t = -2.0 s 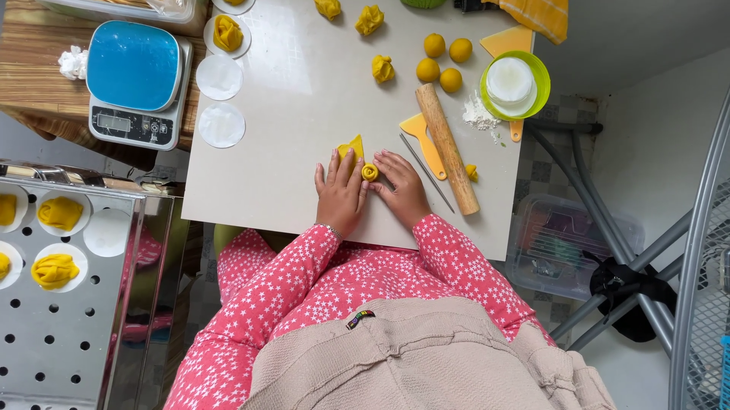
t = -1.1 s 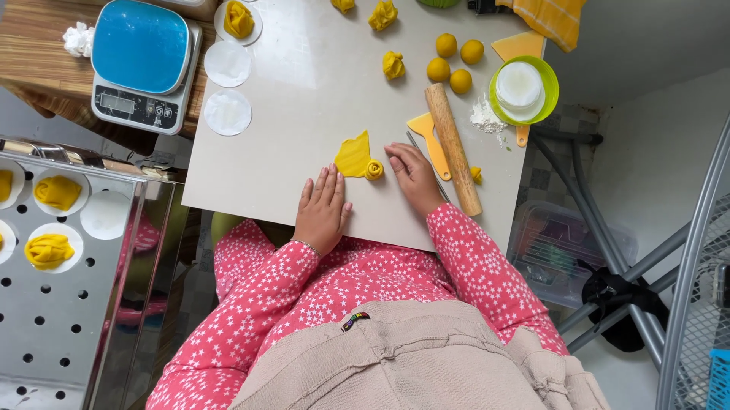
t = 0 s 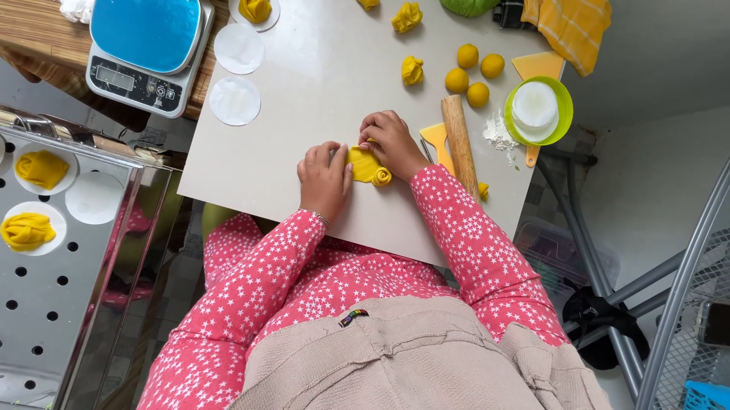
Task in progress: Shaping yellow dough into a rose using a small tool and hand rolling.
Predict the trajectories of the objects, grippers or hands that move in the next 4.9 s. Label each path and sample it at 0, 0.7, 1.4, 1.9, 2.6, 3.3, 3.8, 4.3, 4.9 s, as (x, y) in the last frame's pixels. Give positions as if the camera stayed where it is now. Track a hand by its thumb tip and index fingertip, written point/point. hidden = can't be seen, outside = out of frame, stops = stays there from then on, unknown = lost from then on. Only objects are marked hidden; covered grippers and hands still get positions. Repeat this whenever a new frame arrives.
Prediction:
flat yellow dough petal: (363, 164) (368, 166) (371, 165) (371, 164) (373, 165) (377, 173) (381, 175) stops
left hand: (348, 165)/(346, 148) (358, 155)/(356, 154) (362, 167)/(357, 166) (360, 171)/(356, 168) (361, 171)/(360, 169) (370, 185)/(359, 168) (375, 188)/(361, 169) stops
right hand: (361, 143)/(362, 144) (366, 148)/(360, 146) (373, 147)/(367, 148) (375, 147)/(375, 150) (383, 147)/(380, 140) (392, 161)/(386, 156) (396, 168)/(395, 166) (399, 178)/(398, 175) (400, 183)/(398, 180)

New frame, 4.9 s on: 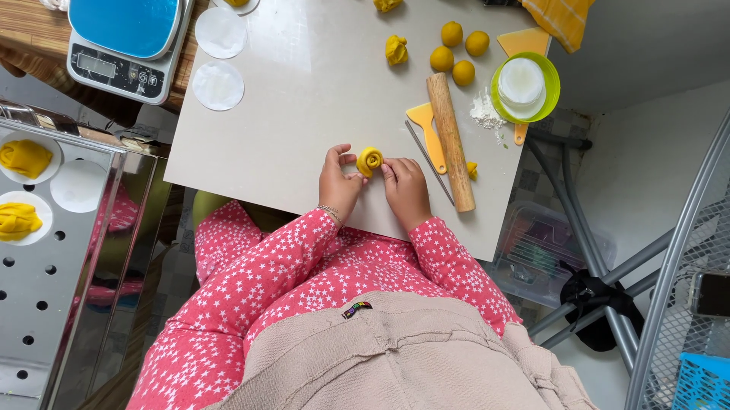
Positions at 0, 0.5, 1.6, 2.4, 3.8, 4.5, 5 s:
left hand: (358, 175)/(346, 147) (359, 177)/(347, 143) (352, 160)/(357, 156) (366, 169)/(359, 151) (368, 169)/(360, 147) stops
right hand: (385, 164)/(383, 161) (382, 166)/(381, 165) (383, 166)/(378, 167) (377, 164)/(377, 166) (378, 162)/(374, 149) stops

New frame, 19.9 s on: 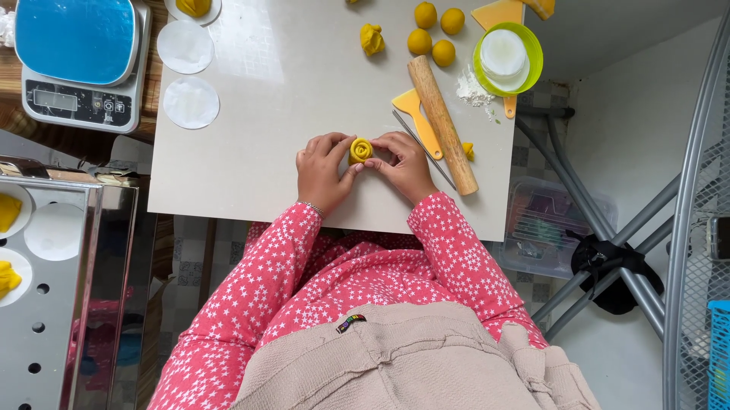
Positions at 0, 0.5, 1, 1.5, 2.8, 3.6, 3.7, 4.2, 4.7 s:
thin metal stick: (424, 149) (424, 149) (424, 149) (424, 149) (424, 149) (423, 152) (423, 154) (416, 152) (410, 158)
right hand: (366, 160)/(369, 143) (366, 158)/(369, 143) (368, 157)/(370, 143) (368, 156)/(370, 142) (382, 145)/(375, 144) (428, 166)/(432, 160) (427, 168)/(430, 163) (428, 172)/(426, 166) (417, 191)/(401, 178)

